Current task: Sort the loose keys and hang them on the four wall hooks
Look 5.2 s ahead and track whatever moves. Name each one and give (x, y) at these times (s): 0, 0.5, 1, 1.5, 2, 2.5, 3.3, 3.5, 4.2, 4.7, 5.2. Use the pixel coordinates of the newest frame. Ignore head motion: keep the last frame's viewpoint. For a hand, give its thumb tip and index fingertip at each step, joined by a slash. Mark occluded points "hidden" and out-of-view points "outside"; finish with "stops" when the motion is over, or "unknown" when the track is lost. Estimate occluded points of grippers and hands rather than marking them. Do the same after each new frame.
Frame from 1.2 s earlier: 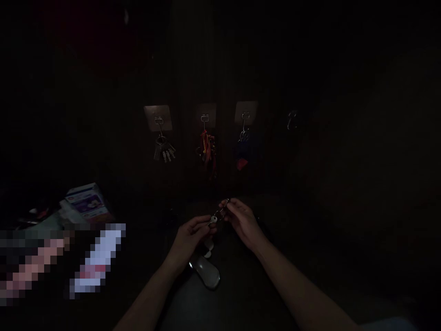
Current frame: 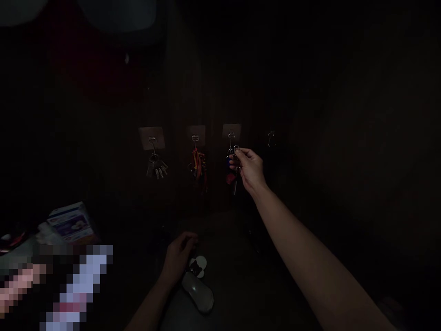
black fob with black-headed key: hidden hidden hidden hidden hidden (250, 231) (250, 231) (250, 231) (246, 235) (220, 244) (223, 231)
left hand: (194, 238)/(197, 239) (195, 238)/(198, 238) (195, 239)/(197, 238) (188, 234)/(189, 231) (145, 225)/(145, 220) (149, 228)/(151, 223) (143, 225)/(143, 221) (146, 225)/(147, 220) (189, 247)/(194, 245) (185, 243)/(190, 239) (183, 238)/(187, 234)
right hand: (235, 150)/(237, 152) (231, 161)/(237, 163) (235, 186)/(238, 185) (232, 215)/(232, 215) (238, 215)/(236, 214) (251, 217)/(248, 217) (249, 222)/(244, 221) (250, 222)/(245, 222) (247, 231)/(244, 232) (228, 238)/(226, 239) (226, 226)/(226, 227)

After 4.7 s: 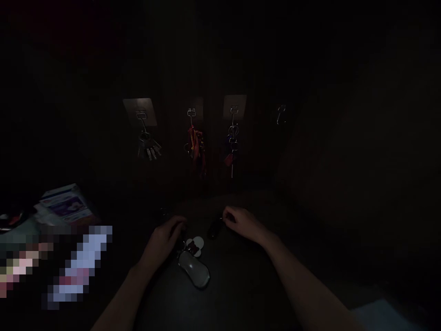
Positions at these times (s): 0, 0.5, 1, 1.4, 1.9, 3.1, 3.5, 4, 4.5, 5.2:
black fob with black-headed key: (216, 227) (220, 214) (206, 226) (202, 225) (205, 224) (226, 209) (246, 195) (269, 174) (282, 141) (277, 136)
left hand: (181, 225)/(187, 221) (179, 221)/(183, 217) (198, 227)/(202, 222) (197, 222)/(198, 224) (196, 222)/(200, 221) (184, 221)/(187, 216) (187, 224)/(191, 220) stops
right hand: (226, 220)/(224, 222) (224, 209)/(224, 210) (208, 221)/(209, 222) (207, 220)/(202, 217) (201, 228)/(197, 215) (227, 199)/(220, 197) (247, 188)/(242, 184) (269, 163)/(265, 162) (286, 123)/(287, 120) (274, 140)/(281, 135)

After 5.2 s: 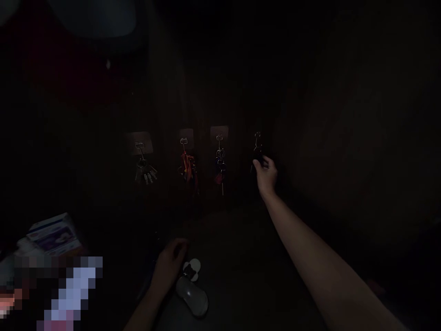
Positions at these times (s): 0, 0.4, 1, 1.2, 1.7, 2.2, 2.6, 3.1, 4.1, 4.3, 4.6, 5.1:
dark key bunch with metal clasp: hidden hidden hidden hidden (158, 243) (161, 237) (183, 240) (193, 245) (195, 245) (194, 244) (198, 238) (201, 233)
left hand: (185, 245)/(189, 244) (184, 247)/(189, 244) (178, 243)/(183, 236) (163, 239)/(166, 226) (161, 243)/(161, 235) (163, 233)/(165, 224) (179, 232)/(180, 227) (192, 240)/(192, 235) (196, 244)/(190, 246) (193, 242)/(193, 238) (187, 238)/(199, 236) (196, 250)/(196, 231)
right hand: (255, 160)/(260, 156) (247, 188)/(251, 182) (217, 226)/(214, 227) (217, 227)/(214, 229) (217, 229)/(215, 231) (215, 229)/(212, 231) (201, 234)/(197, 233) (196, 242)/(194, 242) (201, 230)/(201, 229) (201, 229)/(202, 227) (203, 226)/(203, 225) (207, 221)/(206, 219)

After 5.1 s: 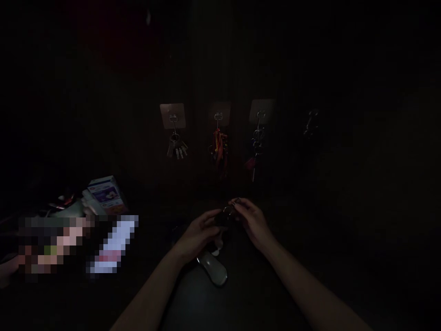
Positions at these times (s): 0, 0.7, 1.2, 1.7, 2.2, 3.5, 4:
dark key bunch with metal clasp: (228, 214) (232, 211) (278, 199) (320, 151) (311, 152) (303, 150) (303, 150)
left hand: (222, 229)/(222, 211) (219, 224)/(219, 211) (205, 214)/(204, 210) (207, 216)/(209, 214) (208, 218)/(211, 217) stops
right hand: (235, 205)/(233, 202) (240, 202)/(238, 200) (283, 184)/(282, 182) (322, 135)/(324, 132) (310, 135)/(310, 133) (264, 197)/(263, 190) (254, 211)/(247, 210)

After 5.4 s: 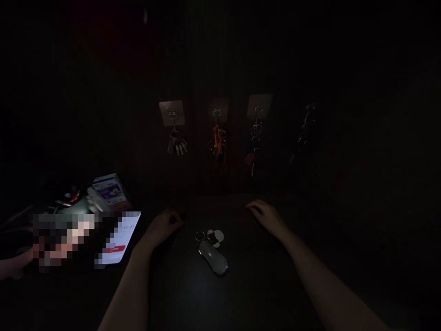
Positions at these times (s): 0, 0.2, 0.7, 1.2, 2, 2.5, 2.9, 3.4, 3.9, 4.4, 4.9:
keys with blue tag: hidden hidden hidden (185, 211) (207, 213) (217, 218) (219, 219) (228, 218) (248, 206) (263, 186) (273, 139)
left hand: (182, 222)/(182, 224) (182, 218)/(183, 221) (187, 208)/(187, 210) (188, 200)/(191, 201) (203, 208)/(205, 197) (214, 216)/(215, 202) (215, 216)/(216, 203) (214, 215)/(214, 205) (198, 211)/(201, 207) (201, 212)/(203, 211) (201, 213)/(204, 212)
right hand: (251, 208)/(245, 209) (251, 208)/(245, 209) (251, 208)/(244, 209) (250, 209)/(244, 208) (241, 209)/(232, 205) (232, 216)/(223, 208) (228, 215)/(223, 214) (235, 208)/(234, 210) (253, 196)/(249, 195) (273, 177)/(270, 176) (270, 125)/(271, 123)

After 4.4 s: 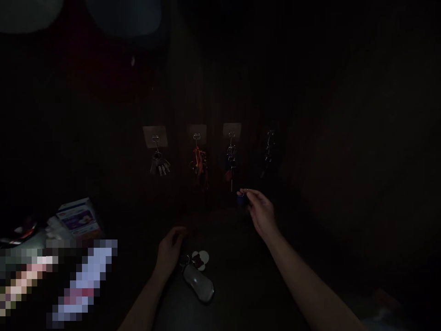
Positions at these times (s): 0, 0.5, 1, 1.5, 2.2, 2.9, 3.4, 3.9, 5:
keys with blue tag: (241, 200) (245, 159) (235, 155) (232, 161) stops
silver fob with round white tags: (198, 279) (198, 279) (198, 279) (198, 279) (198, 279) (198, 279) (198, 279) (198, 277) (199, 262)
left hand: (185, 233)/(187, 231) (185, 234)/(187, 232) (185, 233)/(188, 232) (185, 235)/(188, 234) (186, 236)/(189, 234) (188, 244)/(193, 242) (183, 254)/(183, 257) (184, 249)/(185, 250) (198, 240)/(201, 238)
right hand: (248, 192)/(246, 191) (241, 148)/(242, 147) (232, 153)/(232, 142) (233, 171)/(242, 148) (233, 209)/(226, 193) (219, 239)/(211, 239) (217, 238)/(211, 239) (216, 238)/(209, 239) (205, 233)/(205, 236)

